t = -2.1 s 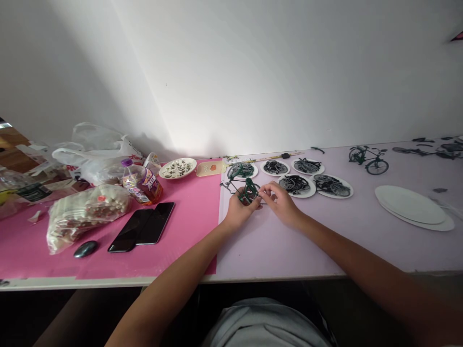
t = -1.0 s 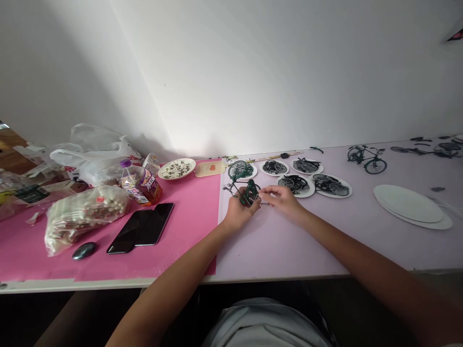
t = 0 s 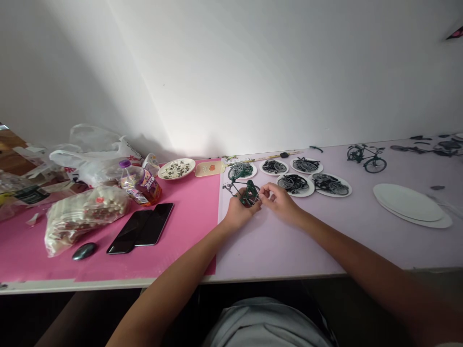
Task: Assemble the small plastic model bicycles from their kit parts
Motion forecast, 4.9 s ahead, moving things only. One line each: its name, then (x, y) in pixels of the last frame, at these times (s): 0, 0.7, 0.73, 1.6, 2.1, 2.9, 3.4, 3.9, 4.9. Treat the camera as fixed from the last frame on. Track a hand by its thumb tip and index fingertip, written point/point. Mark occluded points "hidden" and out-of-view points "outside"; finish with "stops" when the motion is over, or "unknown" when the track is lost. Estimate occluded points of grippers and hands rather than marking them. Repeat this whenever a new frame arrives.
left hand: (266, 203)/(254, 195) (258, 192)/(248, 192) (258, 192)/(248, 192) (259, 193)/(247, 192) (264, 199)/(252, 194) stops

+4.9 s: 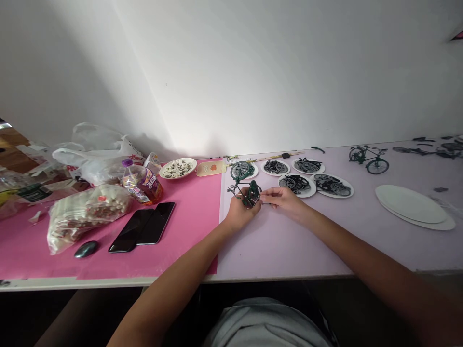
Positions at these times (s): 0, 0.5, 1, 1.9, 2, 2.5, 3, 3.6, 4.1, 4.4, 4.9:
small thin screwdriver: hidden hidden hidden (272, 203) (271, 203) (273, 189) (270, 190) stops
left hand: (264, 202)/(257, 196) (263, 203)/(258, 198) (264, 205)/(261, 200) (260, 200)/(255, 199) (259, 199)/(255, 198) (258, 198)/(253, 199) (255, 197)/(251, 198) stops
right hand: (261, 198)/(260, 197) (261, 201)/(260, 199) (262, 204)/(263, 201) (265, 198)/(267, 198) (268, 202)/(270, 201) (271, 190)/(270, 193) (264, 189)/(264, 191) (263, 190)/(263, 191) (264, 191)/(263, 192) (263, 192)/(262, 193) (263, 193)/(265, 197)

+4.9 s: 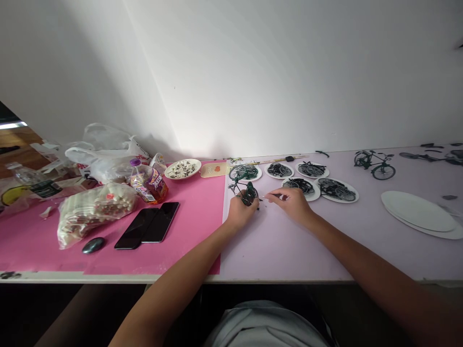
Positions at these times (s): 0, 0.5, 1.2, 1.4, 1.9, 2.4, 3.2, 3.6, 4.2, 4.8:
right hand: (266, 195)/(268, 200) (267, 196)/(274, 203) (266, 195)/(277, 205) (267, 195)/(274, 204) (266, 198)/(275, 205) (266, 198)/(271, 202) (265, 196)/(275, 204) (264, 199)/(270, 202) (265, 197)/(272, 204) (268, 194)/(279, 203)

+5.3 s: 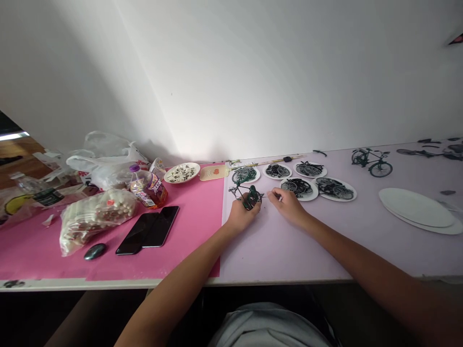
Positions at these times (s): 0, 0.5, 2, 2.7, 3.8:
left hand: (262, 203)/(257, 203) (262, 204)/(257, 204) (258, 211)/(249, 186) (259, 202)/(249, 189) (259, 195)/(256, 197)
right hand: (268, 192)/(279, 202) (272, 192)/(276, 197) (262, 201)/(259, 198) (262, 198)/(262, 197) (261, 199)/(259, 194)

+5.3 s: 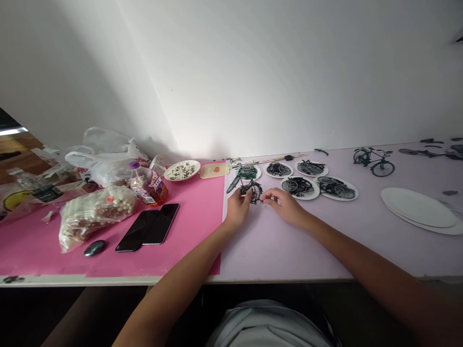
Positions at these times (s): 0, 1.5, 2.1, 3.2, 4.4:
partly assembled green model bicycle: (247, 188) (253, 192) (259, 195) stops
left hand: (253, 189)/(251, 190) (262, 196)/(250, 192) stops
right hand: (265, 200)/(262, 201) (265, 197)/(262, 197) (266, 193)/(268, 192) (270, 190)/(269, 189) (265, 196)/(263, 201)

